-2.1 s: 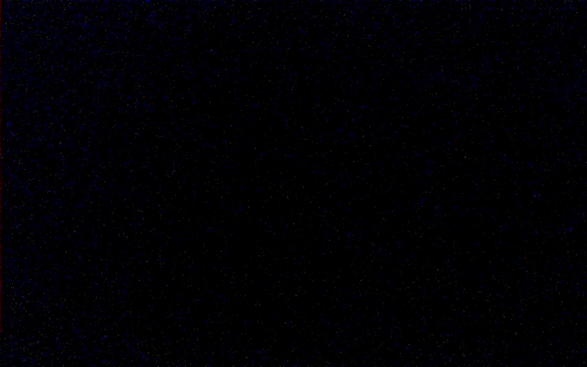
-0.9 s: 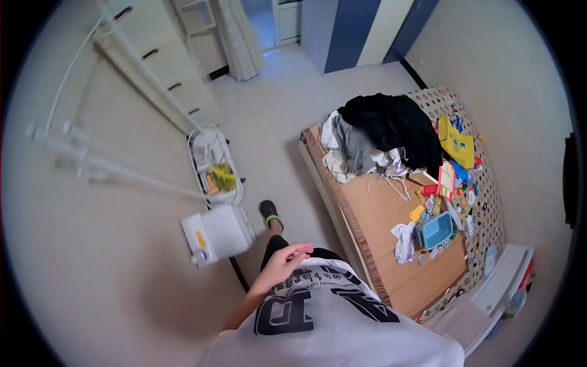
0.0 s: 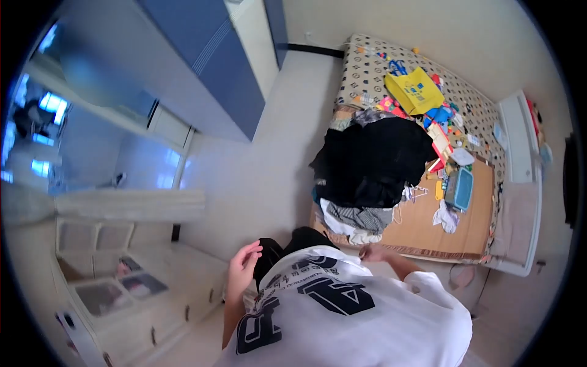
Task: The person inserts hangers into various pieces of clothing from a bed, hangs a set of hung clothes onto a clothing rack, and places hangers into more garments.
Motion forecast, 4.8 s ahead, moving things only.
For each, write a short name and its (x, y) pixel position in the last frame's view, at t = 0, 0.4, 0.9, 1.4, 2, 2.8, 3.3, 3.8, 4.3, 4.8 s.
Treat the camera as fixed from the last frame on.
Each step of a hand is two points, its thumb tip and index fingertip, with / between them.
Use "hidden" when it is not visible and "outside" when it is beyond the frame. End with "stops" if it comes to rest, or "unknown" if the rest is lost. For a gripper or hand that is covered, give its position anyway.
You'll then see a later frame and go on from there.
black trousers: (374, 161) (374, 161) (382, 155) (389, 147) (398, 127) (395, 60) (402, 72) (402, 69) (408, 74) (406, 79)
striped floral garment: (371, 117) (371, 117) (371, 117) (371, 117) (381, 150) (381, 134) (385, 126) stops
left hand: (255, 252)/(257, 242) (264, 124)/(270, 121) (329, 83)/(333, 87) (402, 108)/(402, 114) (424, 103)/(425, 114) (419, 25)/(430, 39) (418, 35)/(434, 49) (422, 32)/(435, 46) (426, 38)/(439, 54) (426, 43)/(438, 58)
right hand: (361, 261)/(361, 255) (384, 170)/(393, 172) (406, 168)/(401, 183) (413, 162)/(413, 168) (396, 109)/(397, 109) (386, 118)/(389, 123) (391, 137)/(403, 143) (403, 131)/(407, 134) (407, 140)/(415, 147) (402, 129)/(408, 128)

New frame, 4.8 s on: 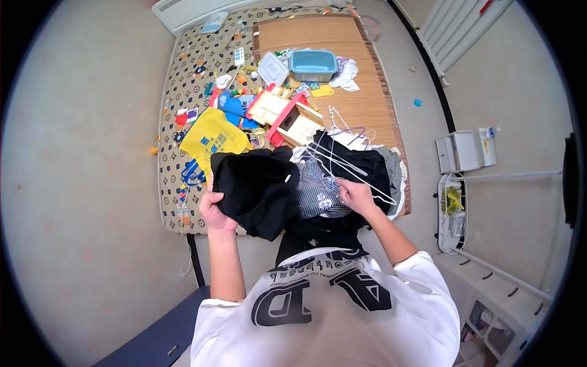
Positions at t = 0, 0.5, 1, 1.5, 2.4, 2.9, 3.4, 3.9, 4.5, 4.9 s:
black trousers: (255, 189) (238, 196) (240, 183) (262, 171) (231, 164) (215, 179) (218, 159) (205, 159) (177, 175) (136, 247)
white wire hanger: (353, 179) (327, 199) (319, 202) (291, 187) (270, 113) (177, 138) (146, 133) (128, 136) (108, 136) (80, 262)
left hand: (218, 196)/(226, 162) (198, 203)/(203, 172) (201, 186)/(199, 149) (257, 221)/(234, 185) (171, 142)/(172, 145) (119, 176)/(119, 180) (123, 176)/(121, 184) (119, 181)/(114, 188) (95, 176)/(92, 178) (79, 277)/(78, 275)
right hand: (342, 189)/(336, 181) (333, 224)/(318, 215) (343, 177)/(330, 175) (302, 141)/(291, 142) (275, 182)/(266, 159) (293, 157)/(288, 150) (269, 100)/(264, 88) (270, 66)/(263, 62) (175, 150)/(181, 131) (130, 269)/(129, 253)

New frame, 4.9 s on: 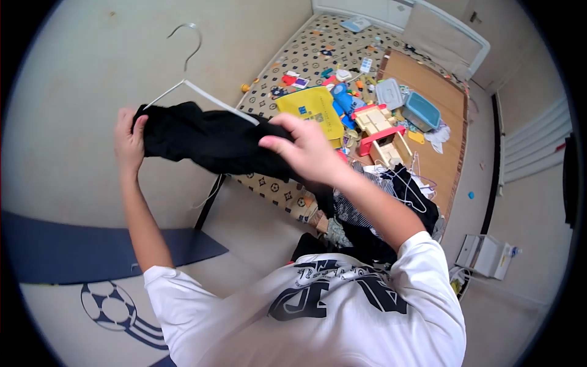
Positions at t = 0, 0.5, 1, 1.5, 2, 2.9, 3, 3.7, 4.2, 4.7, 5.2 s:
black trousers: (220, 142) (195, 207) (272, 150) (296, 158) stops
white wire hanger: (191, 92) (162, 140) (282, 101) (309, 115) (316, 112) hidden hidden hidden hidden hidden hidden
white wire hanger: (408, 191) (408, 191) (408, 191) (408, 191) (408, 191) (405, 199) (395, 194) (341, 180) (353, 186) (357, 168) (438, 125)
black long-sleeved shirt: (411, 197) (411, 197) (411, 197) (411, 197) (411, 197) (411, 197) (411, 197) (411, 197) (408, 218) (403, 221) (473, 201)
left hand: (145, 114)/(141, 114) (118, 149)/(115, 147) (255, 103)/(251, 101) (291, 124)/(288, 122) (318, 161)/(317, 148) (399, 187)/(395, 198) (389, 178)/(396, 193) (384, 175)/(378, 183) (391, 184)/(385, 190) (387, 155)/(385, 162) (439, 147)/(444, 144)
right hand: (262, 143)/(269, 130) (231, 200)/(228, 189) (302, 131)/(305, 125) (325, 131)/(329, 124) (383, 180)/(392, 170) (401, 225)/(400, 223) (390, 225)/(388, 223) (394, 199)/(407, 188) (421, 215)/(423, 212) (430, 223)/(431, 219) (499, 186)/(496, 176)

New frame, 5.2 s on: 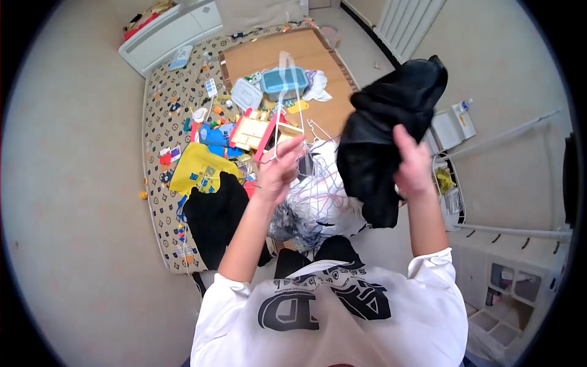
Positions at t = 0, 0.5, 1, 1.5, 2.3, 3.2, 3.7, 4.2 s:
white wire hanger: (286, 110) (171, 112) (75, 174) (123, 169) (125, 176) (283, 179) (296, 178) (347, 174)
black long-sleeved shirt: (385, 133) (307, 142) (274, 130) (260, 136) (267, 163) (320, 161) (325, 169) (340, 163)
left hand: (292, 154)/(300, 137) (200, 96)/(204, 90) (93, 141)/(98, 138) (125, 165)/(128, 163) (120, 162)/(132, 164) (264, 161)/(281, 175) (257, 164)/(276, 159) (285, 174)/(285, 169)
right hand: (394, 129)/(382, 116) (363, 163)/(359, 142) (418, 109)/(410, 89) (403, 91)/(394, 79) (386, 99)/(381, 107) (363, 213)/(355, 185) (365, 154)/(358, 142) (419, 147)/(409, 135)

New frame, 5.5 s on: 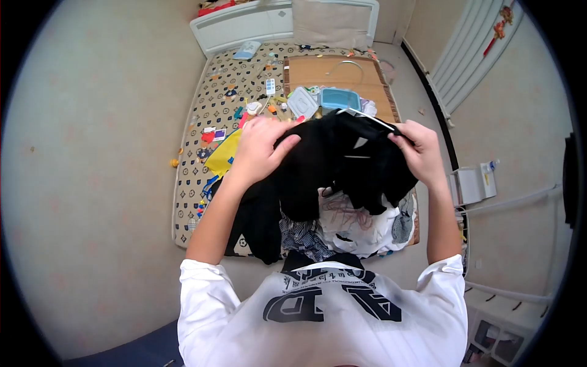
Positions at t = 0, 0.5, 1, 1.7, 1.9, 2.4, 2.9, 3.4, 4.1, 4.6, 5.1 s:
white wire hanger: (353, 124) (314, 128) (299, 113) (270, 102) (244, 101) (106, 178) (86, 257) (182, 186) (240, 166) stops
black long-sleeved shirt: (339, 165) (301, 169) (296, 168) (290, 148) (270, 148) (179, 183) (163, 266) (215, 231) (244, 201) (240, 195) (248, 197)
light blue hanger: hidden hidden hidden hidden hidden hidden hidden hidden hidden (291, 223) (323, 196)
left hand: (293, 137)/(293, 126) (251, 146)/(244, 143) (240, 144)/(236, 146) (229, 134)/(229, 134) (199, 136)/(201, 139) (103, 210)/(109, 213) (97, 270)/(98, 271) (167, 197)/(166, 198) (227, 168)/(223, 166) (266, 214)/(267, 211) (300, 202)/(308, 201)
right hand: (392, 138)/(392, 129) (343, 134)/(343, 128) (377, 118)/(379, 109) (286, 196)/(288, 194) (338, 115)/(371, 78) (237, 171)/(232, 149) (239, 281)/(244, 275) (262, 263)/(260, 260) (287, 228)/(287, 218) (302, 223)/(303, 222) (329, 200)/(331, 204)

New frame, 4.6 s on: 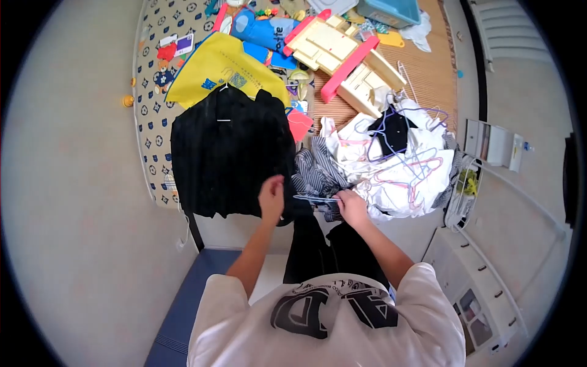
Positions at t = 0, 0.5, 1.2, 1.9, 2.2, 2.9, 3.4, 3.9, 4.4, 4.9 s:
black long-sleeved shirt: (231, 154) (254, 187) (233, 173) (227, 169) stops
striped floral garment: (316, 174) (316, 174) (316, 174) (316, 174) (315, 182) (462, 237) (524, 230) (501, 251) (505, 211) (504, 232)
light blue hanger: (319, 198) (400, 208) (393, 208) (268, 203) (241, 213) (425, 263) (496, 257) hidden hidden hidden
left hand: (279, 183)/(281, 177) (352, 199)/(363, 189) (290, 269)/(292, 267) (252, 216)/(269, 210) (251, 227)/(255, 213) (440, 279)/(444, 270) (513, 263)/(524, 218) unknown
right hand: (337, 199)/(339, 198) (410, 219)/(407, 218) (400, 220)/(397, 228) (297, 203)/(290, 202) (328, 197)/(330, 191) (504, 337)/(510, 319) unknown

